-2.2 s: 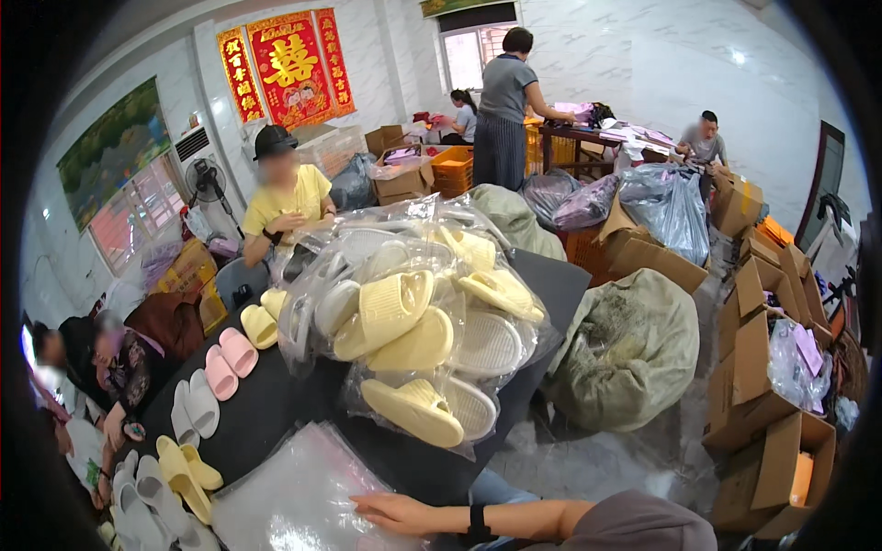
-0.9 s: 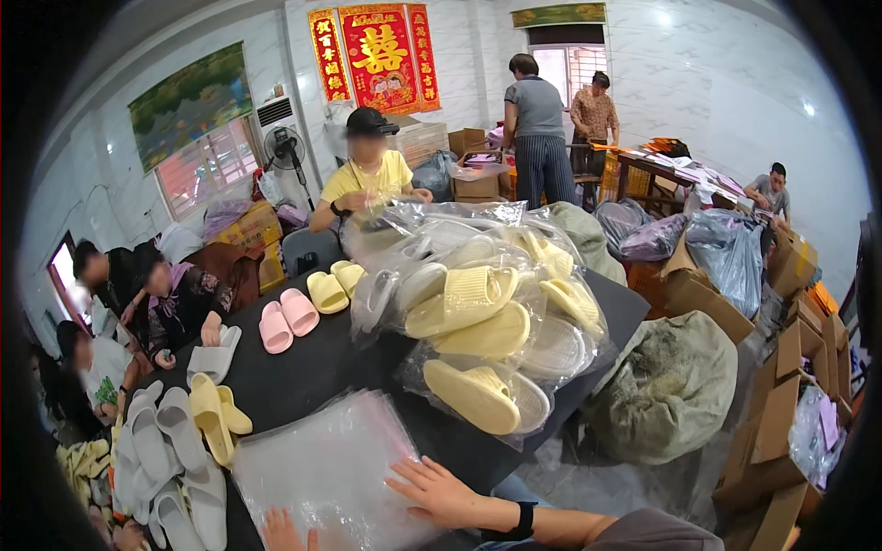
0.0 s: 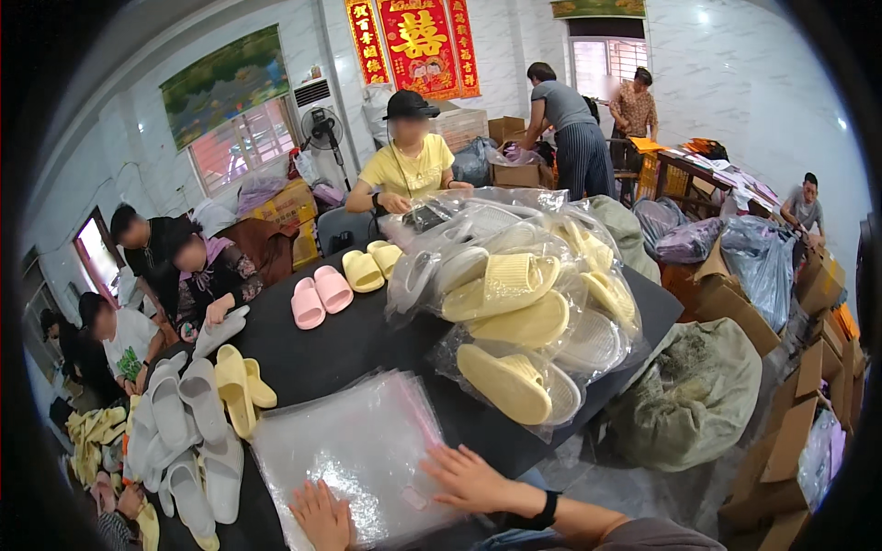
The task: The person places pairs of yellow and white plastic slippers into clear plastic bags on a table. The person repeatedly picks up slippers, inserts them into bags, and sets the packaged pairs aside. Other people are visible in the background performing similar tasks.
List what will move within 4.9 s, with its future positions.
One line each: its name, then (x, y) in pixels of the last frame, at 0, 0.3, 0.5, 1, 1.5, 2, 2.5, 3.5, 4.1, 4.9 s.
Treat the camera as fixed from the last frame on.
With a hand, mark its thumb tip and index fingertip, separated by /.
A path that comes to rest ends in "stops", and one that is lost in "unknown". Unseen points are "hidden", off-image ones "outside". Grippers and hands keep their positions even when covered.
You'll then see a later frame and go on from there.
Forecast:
pair of yellow slippers: (507, 299) (507, 299) (507, 299) (507, 296) (515, 295) (511, 308) (507, 314) (395, 489) (360, 493) (338, 472)
clear plastic bag: (504, 296) (504, 296) (504, 296) (506, 293) (514, 294) (512, 307) (507, 315) (394, 487) (367, 493) (347, 467)
left hand: (341, 505)/(318, 485) (342, 506)/(315, 486) (339, 505)/(317, 486) (339, 504)/(317, 484) (384, 508)/(359, 483) (399, 505)/(366, 479) (401, 504)/(367, 481) (402, 513)/(374, 493) (378, 511)/(352, 491) (306, 512)/(276, 494)
right hand: (436, 495)/(425, 460) (519, 398)/(534, 340) (554, 302)/(579, 250) (532, 262)/(546, 227) (553, 254)/(555, 224) (550, 277)/(569, 259) (533, 261)/(545, 244) (444, 456)/(440, 425) (422, 452)/(413, 414) (413, 412)/(375, 431)

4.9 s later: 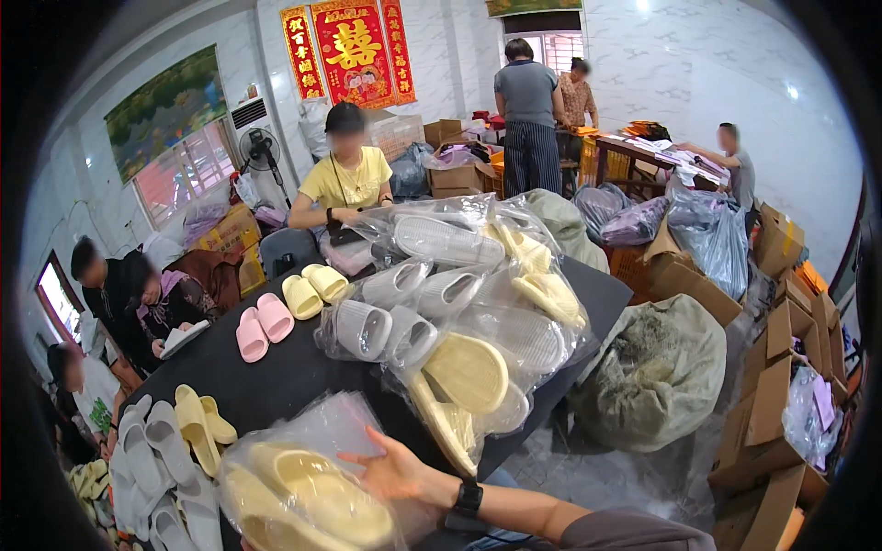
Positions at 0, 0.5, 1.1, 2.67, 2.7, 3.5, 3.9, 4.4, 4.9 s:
pair of yellow slippers: (306, 499) (327, 499) (322, 492) (319, 504) (317, 505) (328, 493) (358, 438) (299, 479) (346, 495)
clear plastic bag: (314, 493) (332, 497) (329, 498) (324, 509) (323, 509) (328, 504) (326, 496) (319, 498) (319, 498)
left hand: (282, 542)/(251, 527) outside/(295, 546) outside/(243, 550) outside outside (283, 544)/(268, 534) (299, 536)/(274, 521) (315, 545)/(283, 529) (305, 549)/(282, 532)
right hand: (364, 432)/(331, 455) (354, 467)/(358, 440) (370, 461)/(361, 422) (389, 489)/(378, 490) (387, 494)/(375, 497) (345, 512)/(332, 505) (380, 450)/(371, 447) (342, 548)/(326, 529) (355, 513)/(342, 504)

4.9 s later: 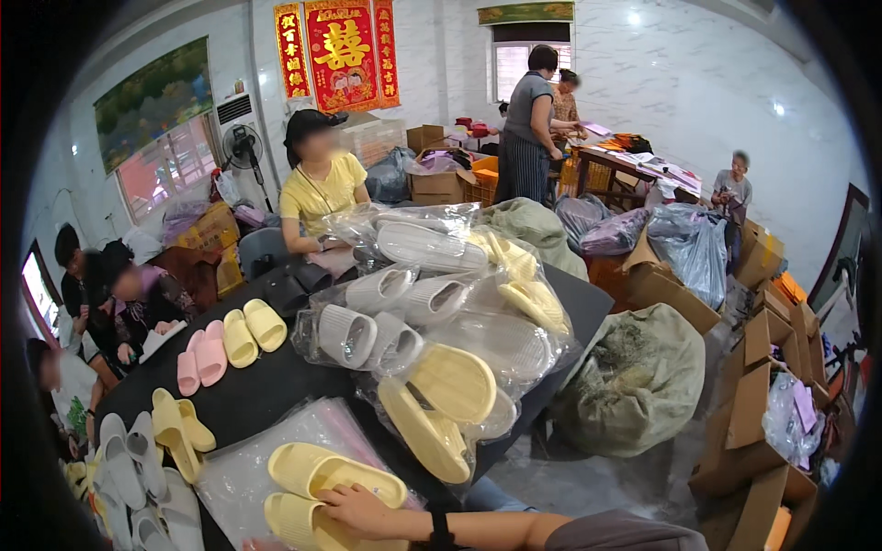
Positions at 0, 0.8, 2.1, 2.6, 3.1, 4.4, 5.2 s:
pair of yellow slippers: (331, 503) (331, 505) (333, 504) (333, 505) (333, 506) (295, 516) (214, 534)
left hand: outside/(265, 540) outside (232, 523)/(207, 509) outside outside outside/(274, 547) (211, 544)/(197, 530)
right hand: (340, 521)/(327, 511) (354, 520)/(336, 512) (355, 515)/(335, 503) (358, 513)/(335, 503) (358, 511)/(335, 502) (361, 514)/(333, 484) (372, 514)/(353, 487)

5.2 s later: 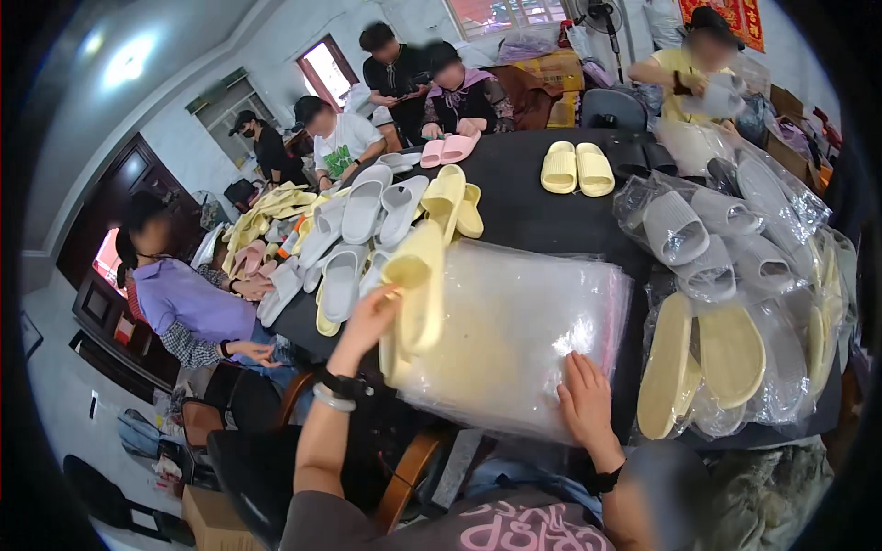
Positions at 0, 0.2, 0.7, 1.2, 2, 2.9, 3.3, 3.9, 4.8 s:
pair of yellow slippers: (412, 300) (351, 252) (325, 245) (315, 251) stops
pair of yellow slippers: (700, 358) (700, 358) (700, 358) (700, 358) (700, 358) (721, 376) (602, 313) (546, 340) (524, 334)
clear plastic bag: (700, 358) (700, 358) (700, 358) (700, 358) (700, 358) (713, 374) (603, 299) (551, 343) (536, 349)
left hand: (402, 305)/(399, 287) (342, 250)/(342, 243) (356, 240)/(349, 224) (412, 330)/(413, 319) (475, 368)/(476, 333) (499, 375)/(494, 341) (502, 375)/(498, 341) (508, 388)/(504, 347) (413, 362)/(408, 348)
right hand: (561, 390)/(572, 357) (567, 391)/(575, 359) (571, 391)/(581, 362) (603, 381)/(634, 345) (693, 451)/(712, 441) (721, 444)/(763, 443) (502, 385)/(468, 323) (639, 364)/(673, 329) (569, 423)/(566, 399)

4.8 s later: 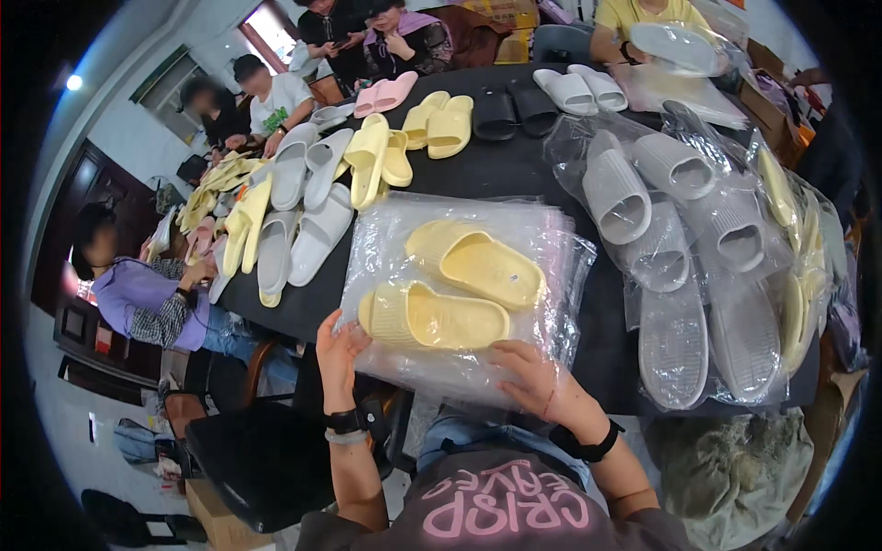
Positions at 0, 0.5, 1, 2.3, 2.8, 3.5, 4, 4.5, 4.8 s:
pair of yellow slippers: (452, 289) (441, 296) (447, 292) (463, 324) (529, 332) (443, 302) (449, 307) (328, 251) (260, 194)
clear plastic bag: (466, 306) (451, 309) (458, 309) (401, 290) (456, 289) stops
left hand: (345, 326)/(340, 311) (356, 318)/(349, 299) (392, 307)/(387, 287) (419, 317)/(396, 286) (430, 321)/(400, 286) (409, 318)/(393, 290) (455, 327)/(452, 293) (316, 265)/(316, 258) (258, 193)/(256, 175)
right hand: (503, 387)/(496, 362) (505, 356)/(489, 333) (453, 321)/(447, 297) (491, 414)/(480, 363) (529, 352)/(527, 325) (449, 329)/(443, 291) (502, 357)/(520, 314) (492, 365)/(506, 322) (490, 366)/(503, 324)

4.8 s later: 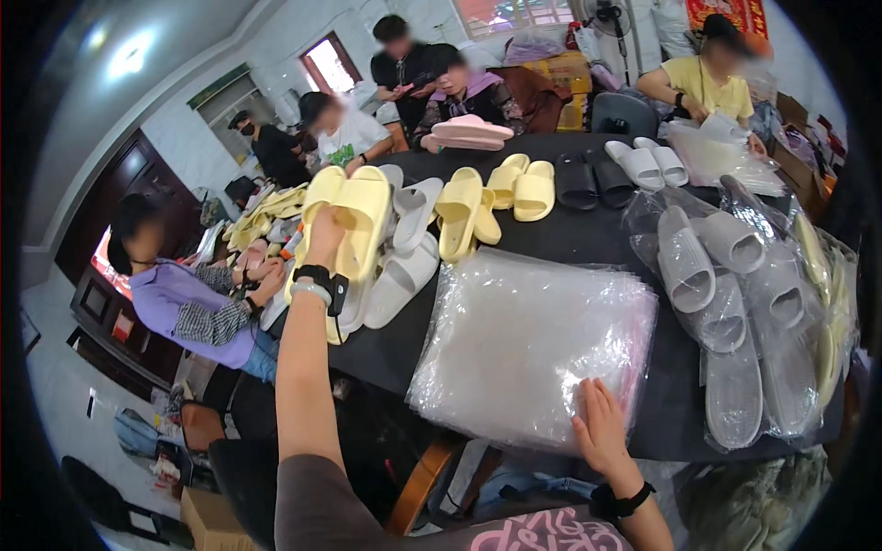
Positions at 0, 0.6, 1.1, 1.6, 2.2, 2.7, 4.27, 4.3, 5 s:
pair of yellow slippers: (342, 227) (363, 216) stops
pair of grey-white slippers: (707, 249) (707, 249) (707, 249) (707, 249) (706, 251) (696, 252) (561, 346) (560, 344) (550, 352)
clear plastic bag: (701, 245) (701, 245) (701, 245) (701, 245) (702, 245) (695, 251) (556, 360) (555, 359) (551, 366)
left hand: (340, 225)/(339, 207) (429, 334)/(418, 311) (441, 351)/(422, 319) (520, 384)/(518, 350) (528, 385)/(523, 349) (528, 384)/(520, 351) (495, 393)/(493, 360) (492, 391)/(490, 358) (443, 363)/(437, 343)
right hand: (575, 421)/(590, 382) (614, 417)/(635, 377) (615, 408)/(651, 371) (650, 378)/(684, 339) (696, 223)/(697, 207) (696, 213)/(698, 205) (617, 398)/(625, 360) (617, 390)/(621, 361) (600, 392)/(594, 360)

